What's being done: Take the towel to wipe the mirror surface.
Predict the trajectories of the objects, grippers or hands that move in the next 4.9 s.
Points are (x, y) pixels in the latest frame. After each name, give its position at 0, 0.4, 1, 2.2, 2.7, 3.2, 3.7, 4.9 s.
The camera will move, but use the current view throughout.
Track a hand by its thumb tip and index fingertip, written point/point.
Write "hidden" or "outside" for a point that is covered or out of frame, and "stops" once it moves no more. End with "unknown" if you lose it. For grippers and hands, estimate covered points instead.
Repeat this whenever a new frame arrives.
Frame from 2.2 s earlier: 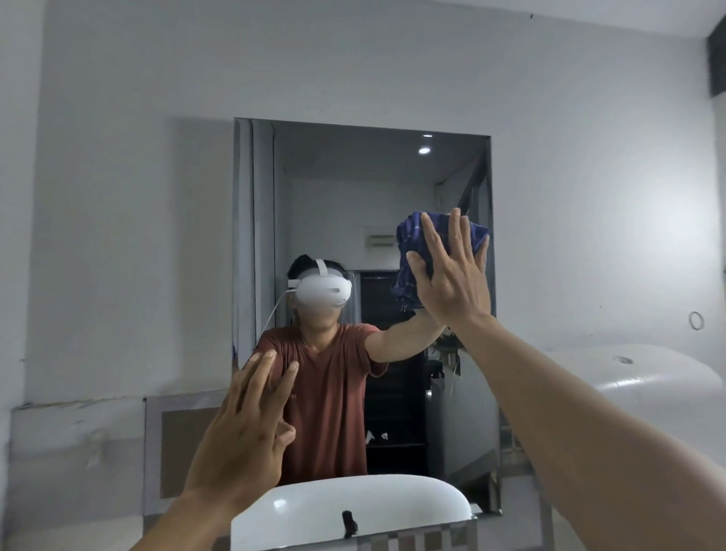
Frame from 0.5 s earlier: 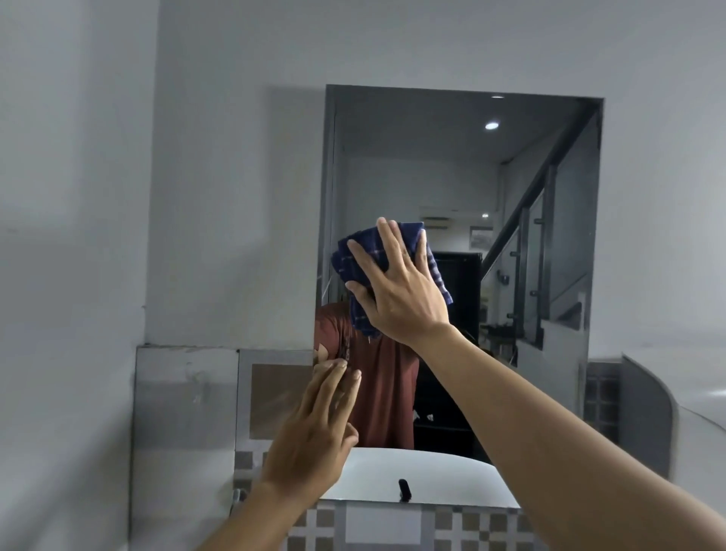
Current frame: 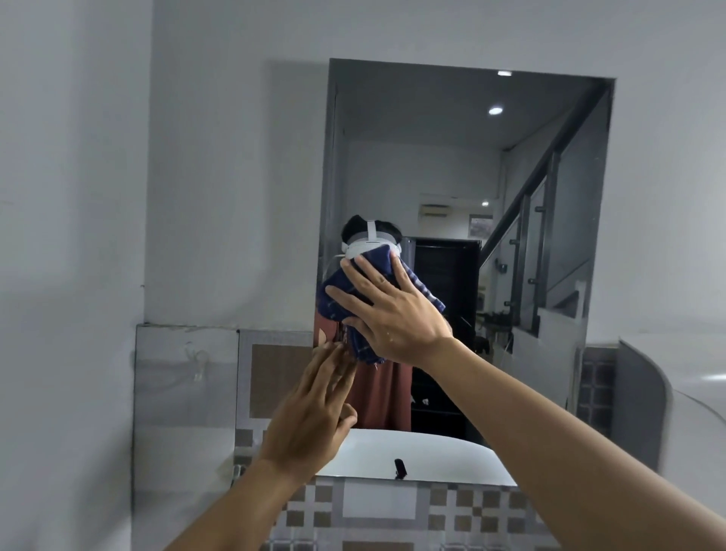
blue plaid towel: (377, 295) (416, 316) (461, 311) (517, 353) (424, 352) (351, 381) (416, 400) (538, 434)
left hand: (353, 419)/(349, 355) (352, 415)/(346, 362) (375, 329)/(378, 272) (375, 298)/(377, 245) (364, 282)/(380, 242) (359, 280)/(372, 241) (359, 336)/(365, 285) (380, 358)/(380, 302)
right hand: (350, 313)/(333, 281) (389, 329)/(384, 291) (435, 319)/(438, 279) (493, 350)/(504, 319) (392, 359)/(402, 318) (329, 398)/(320, 359) (388, 416)/(385, 375) (514, 434)/(541, 397)

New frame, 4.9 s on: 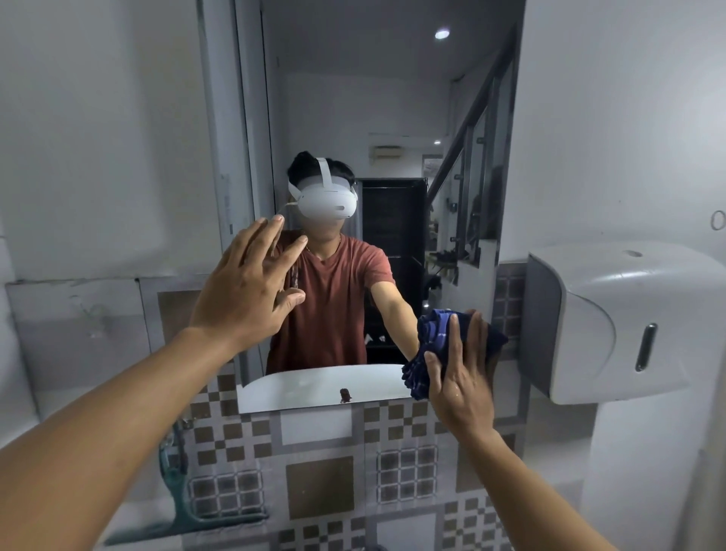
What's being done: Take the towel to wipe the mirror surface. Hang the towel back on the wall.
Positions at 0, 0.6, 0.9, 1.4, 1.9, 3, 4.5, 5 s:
blue plaid towel: (456, 347) (405, 370) (352, 368) (283, 374) (265, 410) (85, 364) (84, 332) (83, 333)
left hand: (300, 293)/(294, 235) (290, 281)/(283, 227) (274, 268)/(270, 218) (272, 271)/(270, 220) (268, 275)/(269, 225) (48, 304)/(65, 309) (20, 294)/(58, 290) (50, 293)/(76, 299)
right hand: (435, 350)/(459, 314) (383, 380)/(393, 339) (326, 383)/(330, 343) (256, 394)/(250, 355) (252, 434)/(228, 409) (163, 326)/(111, 287) (119, 297)/(95, 285) (115, 288)/(86, 276)

